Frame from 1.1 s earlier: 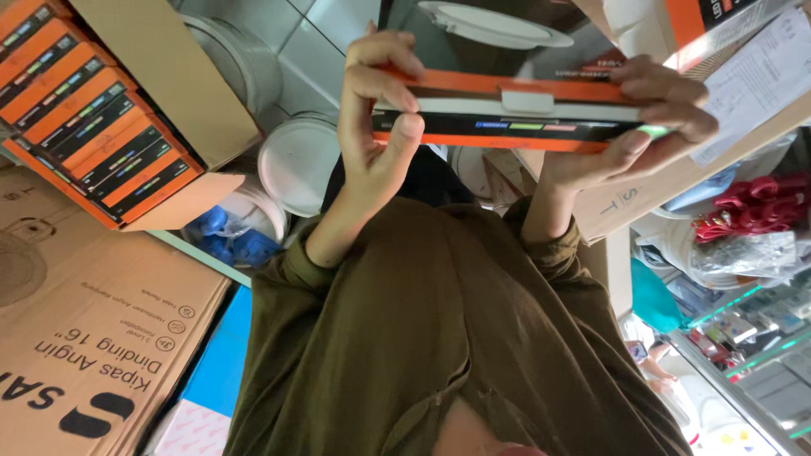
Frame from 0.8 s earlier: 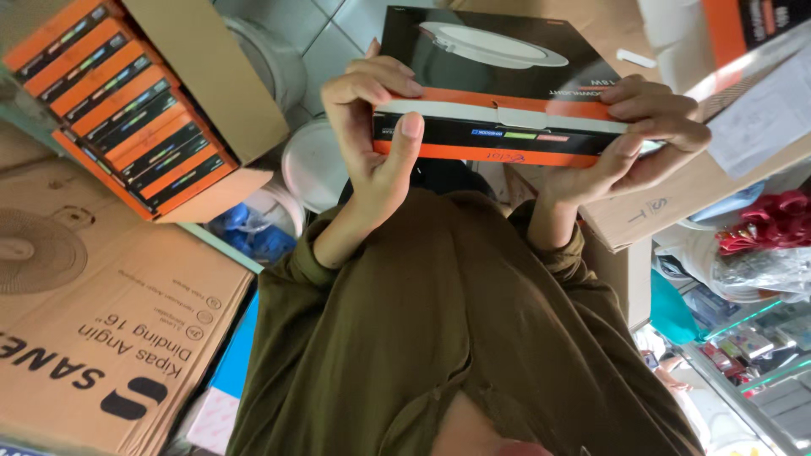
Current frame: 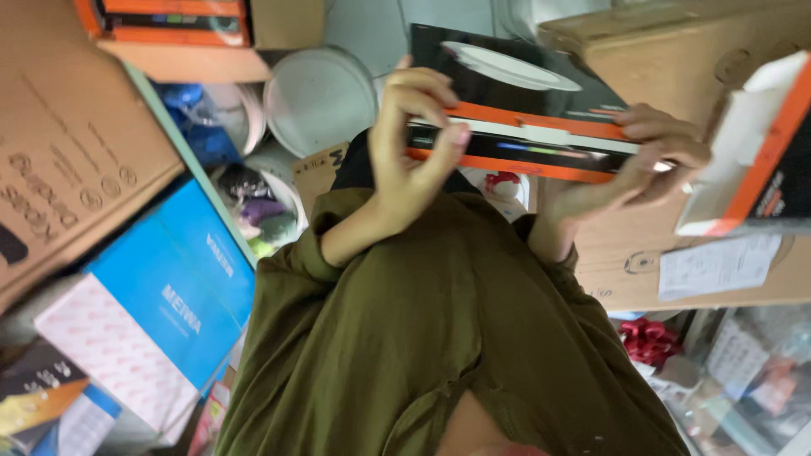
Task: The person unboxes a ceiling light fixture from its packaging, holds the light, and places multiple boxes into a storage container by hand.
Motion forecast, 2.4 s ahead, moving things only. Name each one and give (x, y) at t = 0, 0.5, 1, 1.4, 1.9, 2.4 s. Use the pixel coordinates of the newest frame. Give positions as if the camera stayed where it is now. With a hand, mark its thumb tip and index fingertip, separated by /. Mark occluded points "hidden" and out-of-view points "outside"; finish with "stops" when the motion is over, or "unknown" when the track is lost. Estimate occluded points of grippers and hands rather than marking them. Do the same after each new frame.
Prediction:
black and orange downlight box: (520, 104) (518, 113) (467, 123) (401, 137) (369, 147) (349, 140)
left hand: (466, 127)/(441, 120) (470, 170)/(443, 152) (425, 170)/(400, 157) (360, 181)/(334, 182) (318, 173)/(279, 182) (298, 159)/(262, 171)
right hand: (662, 143)/(656, 146) (688, 117)/(683, 108) (616, 134)/(605, 129) (522, 157)/(526, 158) (489, 147)/(501, 148) (454, 143)/(467, 129)

